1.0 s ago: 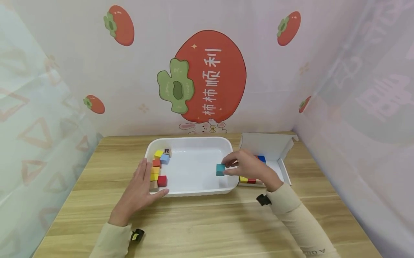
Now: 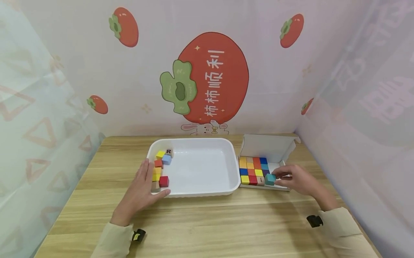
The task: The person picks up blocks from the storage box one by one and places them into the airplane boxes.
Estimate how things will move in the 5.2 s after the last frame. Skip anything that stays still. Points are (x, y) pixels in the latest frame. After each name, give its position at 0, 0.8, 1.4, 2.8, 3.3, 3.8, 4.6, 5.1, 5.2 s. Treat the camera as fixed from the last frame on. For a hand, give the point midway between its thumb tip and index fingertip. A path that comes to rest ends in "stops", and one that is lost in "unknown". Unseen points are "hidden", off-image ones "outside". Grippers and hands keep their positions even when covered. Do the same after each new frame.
red wooden cube: (164, 181) (164, 181) (164, 181) (164, 181) (164, 181) (165, 181) (191, 172) (221, 167) (228, 165)
right hand: (275, 181) (272, 183) (272, 179) (180, 179) (165, 185) (165, 183) (191, 174) (222, 169) (229, 168)

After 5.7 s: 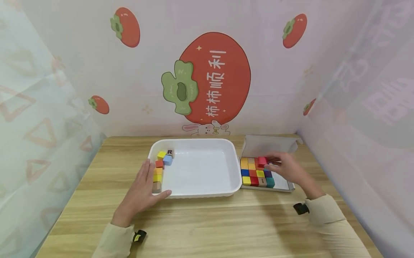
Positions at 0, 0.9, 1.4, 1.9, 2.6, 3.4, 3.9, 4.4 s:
red wooden cube: (262, 162) (275, 167) (273, 165) stops
right hand: (265, 164) (277, 168) (275, 166) (276, 165) (253, 157) (190, 148) (175, 152) (171, 156)

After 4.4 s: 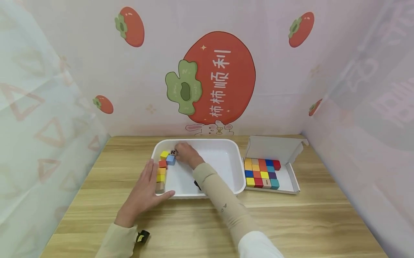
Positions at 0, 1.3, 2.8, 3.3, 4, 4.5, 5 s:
wooden cube with letter R: (173, 153) (202, 158) (283, 169) (282, 171) stops
right hand: (175, 156) (205, 161) (285, 173) (283, 176) (283, 175) (265, 167) (226, 169)

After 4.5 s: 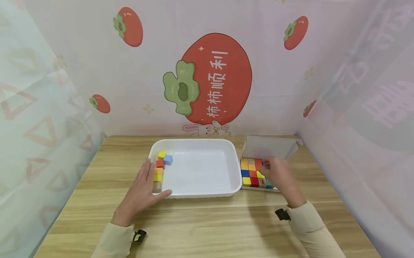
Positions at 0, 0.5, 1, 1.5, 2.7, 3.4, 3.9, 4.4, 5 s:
plain wooden cube: (157, 186) (157, 186) (157, 186) (157, 186) (161, 182) (183, 175) (217, 168) (252, 163) (276, 168)
right hand: (261, 167) (223, 168) (184, 180) (164, 189) (158, 188) (182, 178) (216, 172) (252, 166) (277, 171)

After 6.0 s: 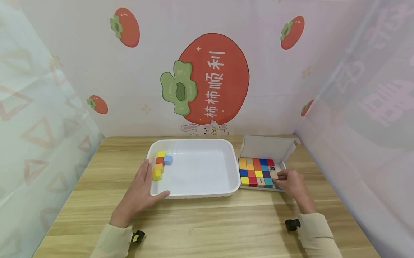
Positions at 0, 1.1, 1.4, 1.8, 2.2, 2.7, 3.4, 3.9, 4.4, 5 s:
light blue wooden cube: (168, 160) (168, 160) (168, 160) (168, 160) (168, 160) (169, 159) (172, 156) (179, 151) (192, 150) (216, 166)
right hand: (277, 180) (239, 156) (212, 150) (191, 150) (176, 158) (169, 161) (172, 159) (179, 152) (193, 152) (218, 168)

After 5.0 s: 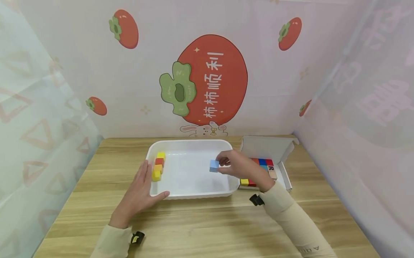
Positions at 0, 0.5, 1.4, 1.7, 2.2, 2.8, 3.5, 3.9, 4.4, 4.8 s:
light blue wooden cube: (214, 166) (249, 163) (280, 179) (279, 182) (276, 182) stops
right hand: (217, 169) (251, 168) (283, 181) (283, 185) (279, 185) (280, 182) (250, 168) (217, 159) (189, 147) (177, 154)

